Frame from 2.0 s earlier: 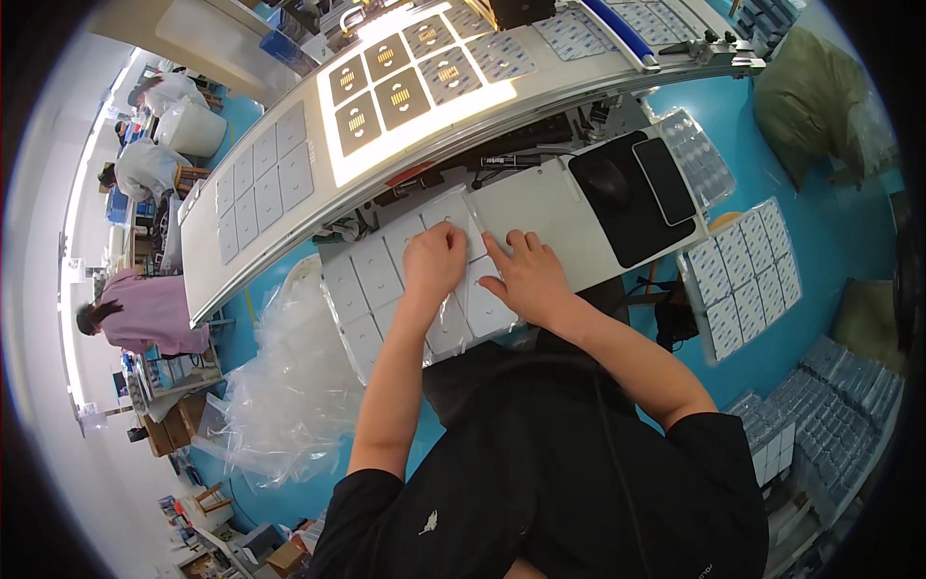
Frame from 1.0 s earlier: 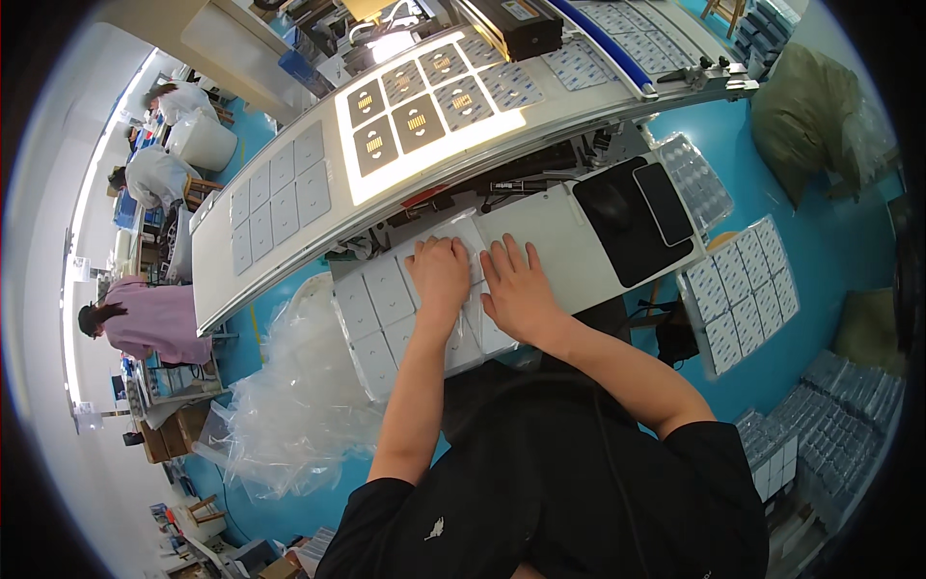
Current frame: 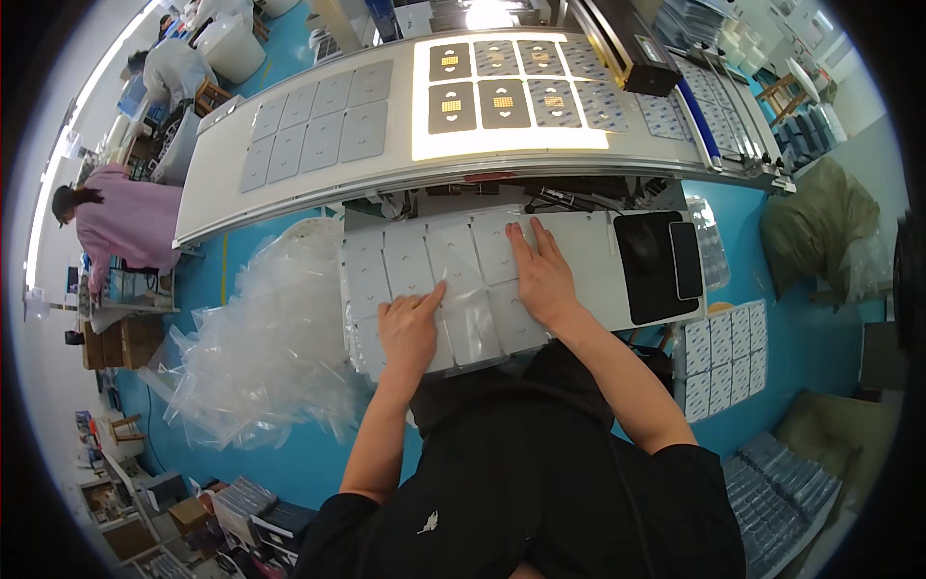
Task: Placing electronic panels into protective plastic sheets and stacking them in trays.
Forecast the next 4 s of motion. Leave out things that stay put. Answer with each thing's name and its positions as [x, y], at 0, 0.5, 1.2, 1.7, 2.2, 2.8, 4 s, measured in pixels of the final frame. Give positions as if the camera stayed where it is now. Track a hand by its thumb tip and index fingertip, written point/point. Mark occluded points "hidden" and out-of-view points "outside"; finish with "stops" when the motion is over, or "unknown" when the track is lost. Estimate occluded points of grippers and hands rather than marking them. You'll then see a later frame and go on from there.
clear plastic sleeve: [441, 292] [413, 308] [375, 381] [324, 548] [184, 387] [253, 363] hidden
grey eight-panel sheet: [441, 292] [441, 292] [441, 292] [441, 292] [441, 292] [446, 298] [168, 291]
left hand: [427, 307]/[442, 285] [415, 323]/[429, 300] [347, 420]/[332, 401] [308, 570]/[311, 568] [233, 375]/[229, 375] [314, 374]/[302, 377] [135, 307]/[125, 289]
right hand: [525, 261]/[513, 226] [461, 271]/[450, 240] unknown

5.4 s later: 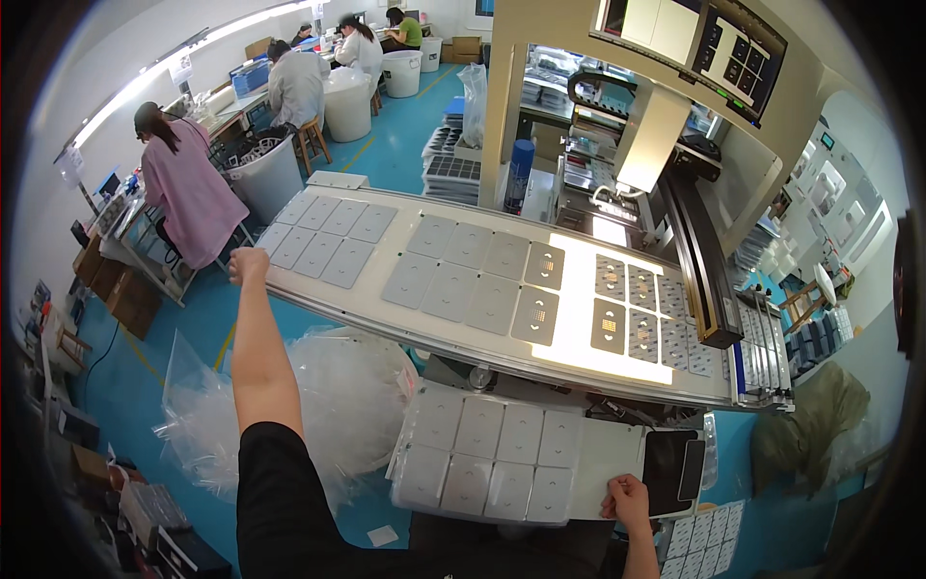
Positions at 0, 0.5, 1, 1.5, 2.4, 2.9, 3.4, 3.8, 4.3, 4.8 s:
grey eight-panel sheet: [324, 237] [379, 250] stops
blue-printed white panel sheet: [760, 347] [760, 347] [760, 347] [731, 338] [838, 345] [797, 499] [690, 537] [685, 538] [682, 536] [695, 540]
left hand: [250, 254]/[235, 257] [314, 239]/[284, 215] [538, 524]/[565, 489] [530, 534]/[555, 497] [534, 528]/[554, 496] [541, 518]/[558, 490] [540, 520]/[559, 490] [537, 521]/[558, 490] [538, 521]/[558, 490] [541, 519]/[550, 505]
right hand: [610, 481]/[608, 487] [603, 482]/[600, 483] [775, 358]/[771, 359] [758, 351]/[763, 360] [870, 344]/[870, 341] [839, 460]/[839, 457] [736, 541]/[734, 541] [734, 537]/[732, 537] [727, 540]/[727, 538] [727, 516]/[729, 513]

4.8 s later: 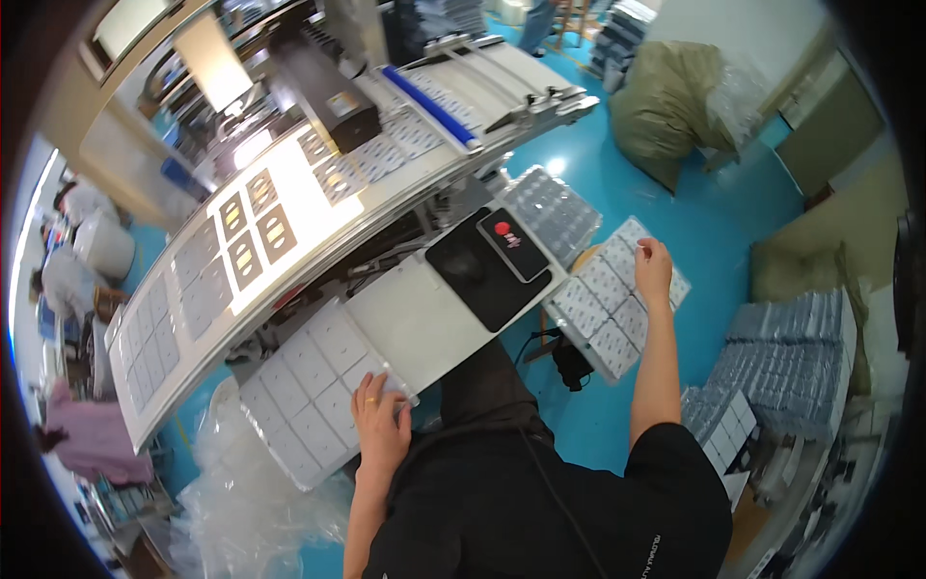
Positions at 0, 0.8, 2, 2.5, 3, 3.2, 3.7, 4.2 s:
left hand: [407, 409]/[399, 393] [411, 409]/[404, 408] [399, 400]/[394, 397] [397, 396]/[391, 399] [381, 393]/[375, 384] [379, 395]/[371, 380] [357, 383]/[356, 373] [380, 369]/[363, 386]
right hand: [640, 252]/[640, 246] [415, 393]/[421, 402] [423, 390]/[428, 398] [413, 391]/[428, 400] [410, 392]/[429, 400] [407, 395]/[432, 399] [405, 395]/[431, 399] [397, 399]/[434, 393]

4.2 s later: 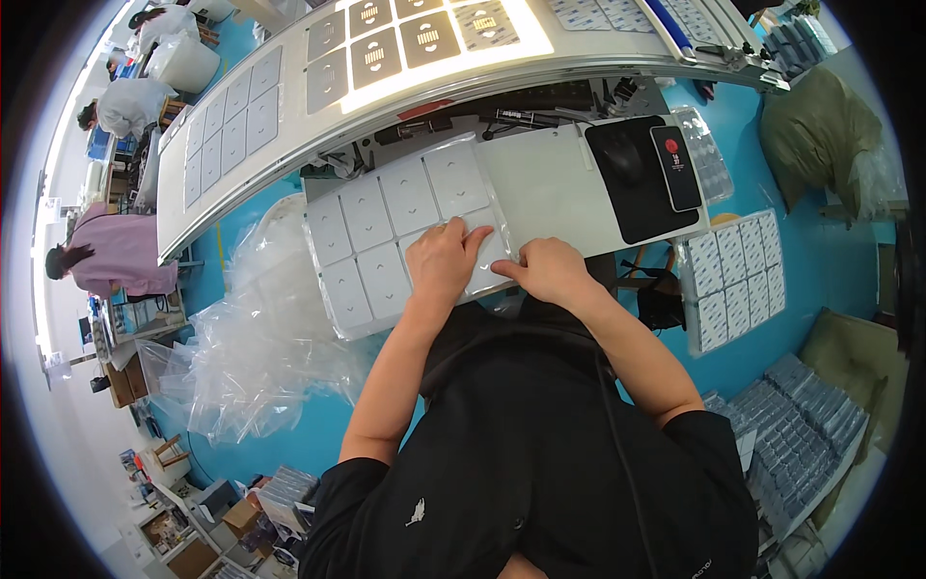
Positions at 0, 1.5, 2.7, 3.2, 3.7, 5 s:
clear plastic sleeve: [405, 234] [397, 225] [292, 283] [233, 304] [109, 307] [251, 341]
left hand: [488, 230]/[461, 243] [410, 202]/[394, 221] [242, 241]/[237, 260] [168, 275]/[167, 294] [119, 315]/[117, 311] [325, 336]/[295, 331]
right hand: [494, 270]/[532, 279] [413, 268]/[430, 192] [422, 260]/[437, 189] [424, 259]/[438, 189] [430, 251]/[437, 185] [482, 162]/[497, 159]

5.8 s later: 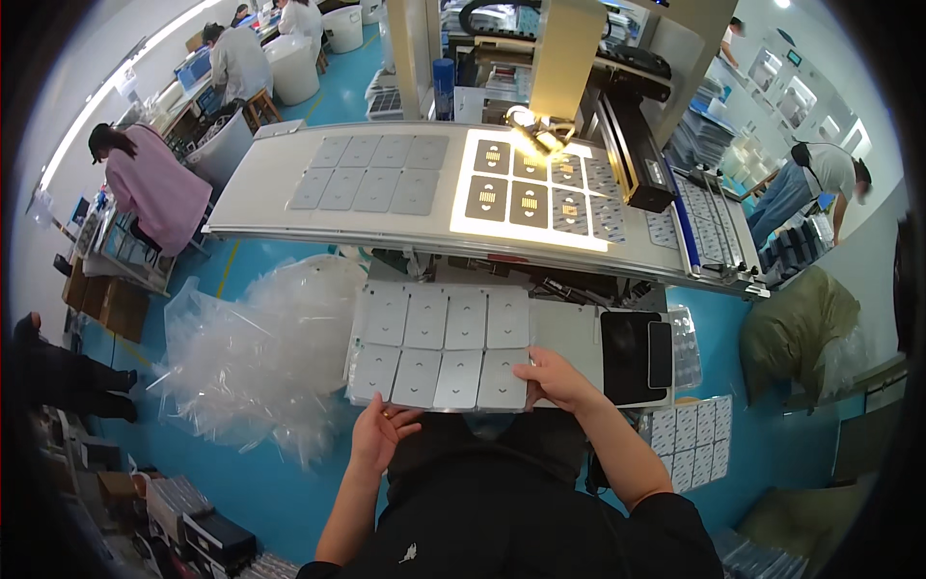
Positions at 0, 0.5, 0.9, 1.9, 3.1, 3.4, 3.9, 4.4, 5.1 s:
grey eight-panel sheet: [443, 349] [440, 355] [416, 342] [210, 250] [247, 190] [259, 187] [274, 181] [275, 178] [283, 168]
left hand: [377, 394]/[402, 396] [384, 389]/[391, 381] [356, 372]/[364, 368] [128, 232]/[140, 230] [205, 213]/[201, 211] [210, 211]/[209, 207] [235, 198]/[218, 195] [269, 200]/[246, 188] [308, 197]/[296, 180]
right hand: [515, 369]/[505, 364] [518, 389]/[511, 393] [539, 370]/[537, 376] [566, 351]/[567, 351] stops

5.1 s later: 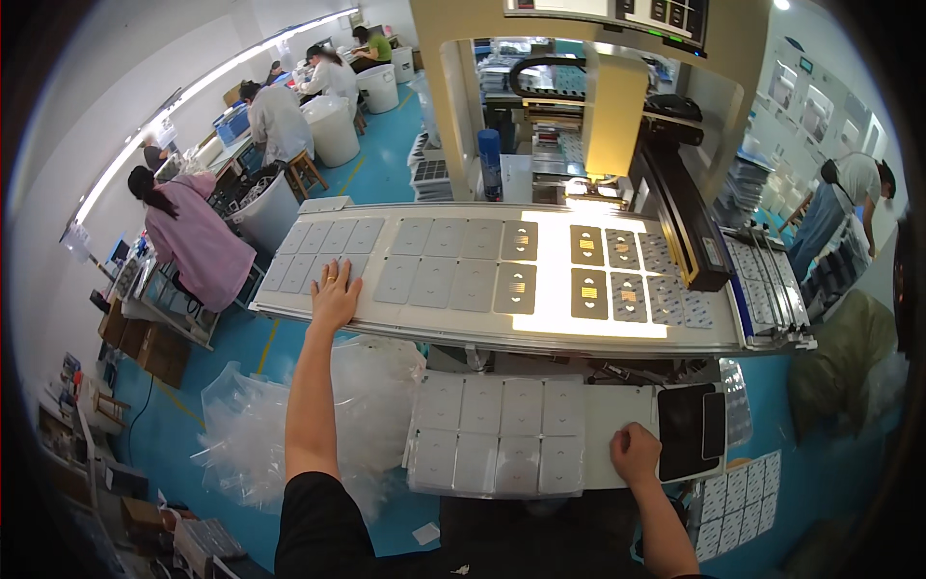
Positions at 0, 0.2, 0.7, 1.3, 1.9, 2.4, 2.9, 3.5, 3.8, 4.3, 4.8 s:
blue-printed white panel sheet: [767, 287] [767, 287] [767, 287] [753, 279] [792, 278] [879, 369] [753, 509] [733, 500] stops
left hand: [357, 282]/[343, 262] [351, 283]/[341, 263] [375, 298]/[354, 266] [561, 488]/[563, 483] [560, 492]/[557, 482] [561, 496]/[562, 475] [565, 494]/[567, 475] [565, 491]/[565, 474] [563, 492]/[567, 476] [556, 494]/[572, 471] [557, 494]/[579, 470]
right hand: [619, 434]/[624, 435] [617, 435]/[623, 435] [632, 432]/[636, 426] [787, 289]/[796, 298] [830, 266]/[830, 266] [892, 348]/[894, 345] [800, 496]/[799, 495] [776, 493]/[775, 493] [773, 494]/[773, 493] [784, 478]/[785, 480] [639, 471]/[639, 466]

